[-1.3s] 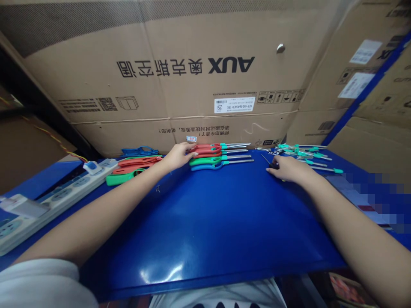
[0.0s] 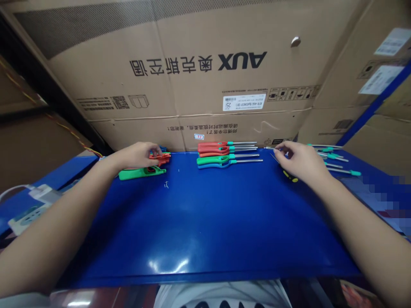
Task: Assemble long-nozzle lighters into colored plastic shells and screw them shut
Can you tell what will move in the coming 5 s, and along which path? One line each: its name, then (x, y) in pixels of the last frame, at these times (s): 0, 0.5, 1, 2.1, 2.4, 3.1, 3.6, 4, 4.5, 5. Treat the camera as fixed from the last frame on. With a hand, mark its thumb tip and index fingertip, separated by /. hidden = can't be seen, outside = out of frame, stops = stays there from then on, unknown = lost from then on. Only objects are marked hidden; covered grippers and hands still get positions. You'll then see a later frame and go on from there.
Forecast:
green lighter shell base half: (141, 175) (140, 175) (213, 215) (228, 202) (230, 208) (229, 209) (225, 207) (221, 205) (217, 204) (216, 200)
green lighter shell cover half: (141, 172) (139, 172) (211, 210) (223, 190) (226, 191) (220, 186) stops
metal nozzle with teal tip and wires: hidden hidden hidden hidden hidden hidden (310, 150) (264, 160) (245, 182) (245, 183)
left hand: (158, 162)/(160, 157) (148, 167)/(148, 165) (228, 208)/(227, 205) (214, 203)/(219, 188) (218, 214)/(222, 203) (218, 216)/(224, 210) (217, 214)/(225, 206) (211, 208)/(214, 205) (213, 211)/(217, 199) (213, 193)/(210, 183)
right hand: (276, 152)/(274, 153) (268, 152)/(267, 156) (235, 206)/(227, 196) (250, 220)/(244, 209) (252, 171)/(248, 167) (313, 162)/(313, 162) (309, 153)/(307, 151) (264, 163)/(263, 161) (244, 188)/(241, 183) (242, 189)/(241, 185)

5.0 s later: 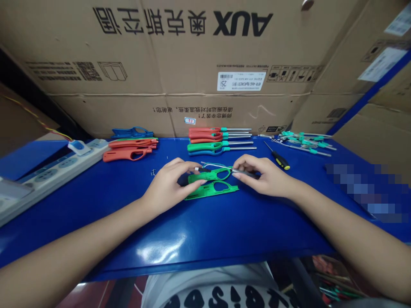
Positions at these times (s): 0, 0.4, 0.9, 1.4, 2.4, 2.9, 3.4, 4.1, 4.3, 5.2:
metal nozzle with teal tip and wires: (239, 171) (238, 177) (244, 185) (245, 192) (247, 203) (246, 194) (245, 193) (243, 189) (242, 187) (238, 188)
left hand: (205, 182)/(202, 171) (201, 184)/(209, 170) (205, 183)/(210, 179) (204, 189)/(210, 188) (205, 191)/(209, 188) (205, 192)/(209, 191) (205, 192)/(208, 192) (205, 188)/(208, 189) stops
right hand: (235, 177)/(234, 173) (234, 180)/(230, 179) (238, 192)/(232, 188) (243, 196)/(241, 196) (243, 208)/(246, 206) (243, 198)/(247, 197) (243, 198)/(246, 197) (237, 193)/(243, 191) (236, 193)/(239, 188) (227, 194)/(227, 193)

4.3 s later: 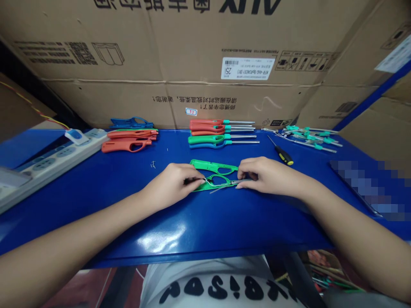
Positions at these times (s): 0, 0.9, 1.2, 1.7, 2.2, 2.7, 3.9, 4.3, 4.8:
left hand: (204, 181)/(208, 183) (204, 181)/(207, 182) (203, 183)/(205, 185) (202, 187)/(203, 182) (203, 189)/(204, 182) (202, 191)/(209, 178) (207, 192)/(209, 189) (206, 194)/(208, 192) (205, 194)/(219, 190)
right hand: (237, 187)/(240, 182) (228, 188)/(228, 187) (228, 188)/(230, 187) (228, 188)/(230, 187) (229, 187)/(230, 187) (227, 184)/(228, 186) (222, 179)/(222, 183) (225, 184)/(221, 184) (230, 189)/(230, 189)

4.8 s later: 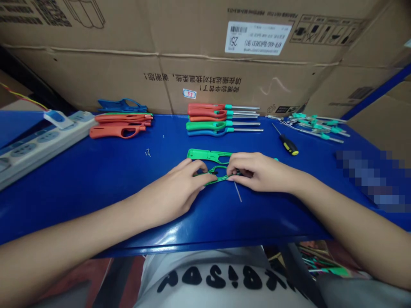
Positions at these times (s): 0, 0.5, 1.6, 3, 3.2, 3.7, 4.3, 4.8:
metal nozzle with teal tip and wires: (245, 171) (244, 171) (246, 175) (258, 171) stops
teal plastic trigger: hidden hidden hidden hidden hidden (299, 116) (303, 115) (254, 143)
left hand: (204, 185)/(219, 180) (200, 185)/(217, 181) (193, 188)/(214, 181) (195, 181)/(216, 179) (195, 181)/(216, 179) (195, 181)/(216, 179) (195, 181)/(215, 178) (199, 180)/(217, 173)
right hand: (231, 179)/(231, 180) (230, 176)/(230, 179) (232, 178)/(226, 180) (303, 124)/(306, 117) (294, 127)/(295, 124) (299, 120)/(300, 122) (306, 112)/(312, 114) (251, 135)/(253, 140)

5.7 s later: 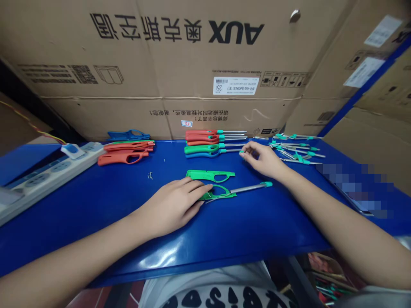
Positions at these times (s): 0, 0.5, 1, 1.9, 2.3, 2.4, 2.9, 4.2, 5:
metal nozzle with teal tip and wires: (251, 187) (251, 187) (251, 187) hidden hidden hidden hidden (236, 193) (263, 184)
teal plastic trigger: (243, 152) (246, 166) (229, 176) (214, 194) (211, 195) (211, 195) (214, 196) (216, 192) (216, 192)
left hand: (201, 201)/(214, 189) (202, 200)/(213, 188) (204, 200)/(213, 189) (206, 201)/(211, 195) (205, 201)/(210, 195) (205, 201)/(209, 194) (205, 202)/(216, 191) (202, 202)/(219, 196) (204, 201)/(213, 190)
right hand: (240, 155)/(242, 156) (250, 172)/(254, 170) (237, 177)/(237, 179) (222, 195)/(224, 198) (222, 197)/(222, 199) (222, 197)/(223, 200) (225, 200)/(222, 199) (237, 195)/(245, 197) (281, 144)/(284, 146)

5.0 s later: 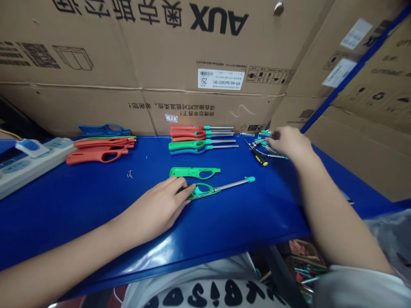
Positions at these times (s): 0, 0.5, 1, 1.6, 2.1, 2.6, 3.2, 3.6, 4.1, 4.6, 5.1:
small white gas valve: hidden (252, 134) (195, 184) (185, 173) (182, 177) (188, 181) (191, 185) (192, 187) stops
left hand: (188, 199)/(198, 188) (195, 197)/(202, 180) (196, 199)/(202, 189) (185, 180)/(188, 187) (181, 175)/(184, 185) (189, 183)/(187, 186) (192, 189)/(191, 188) (192, 190)/(192, 188) (193, 190)/(192, 189) stops
right hand: (265, 140)/(268, 142) (252, 142)/(254, 141) (189, 190)/(197, 184) (201, 195)/(200, 193) (201, 190)/(202, 192) (197, 190)/(201, 189) (198, 186)/(201, 188) (198, 189)/(202, 190) (198, 189)/(202, 190) (197, 189)/(202, 190) (196, 186)/(204, 189)

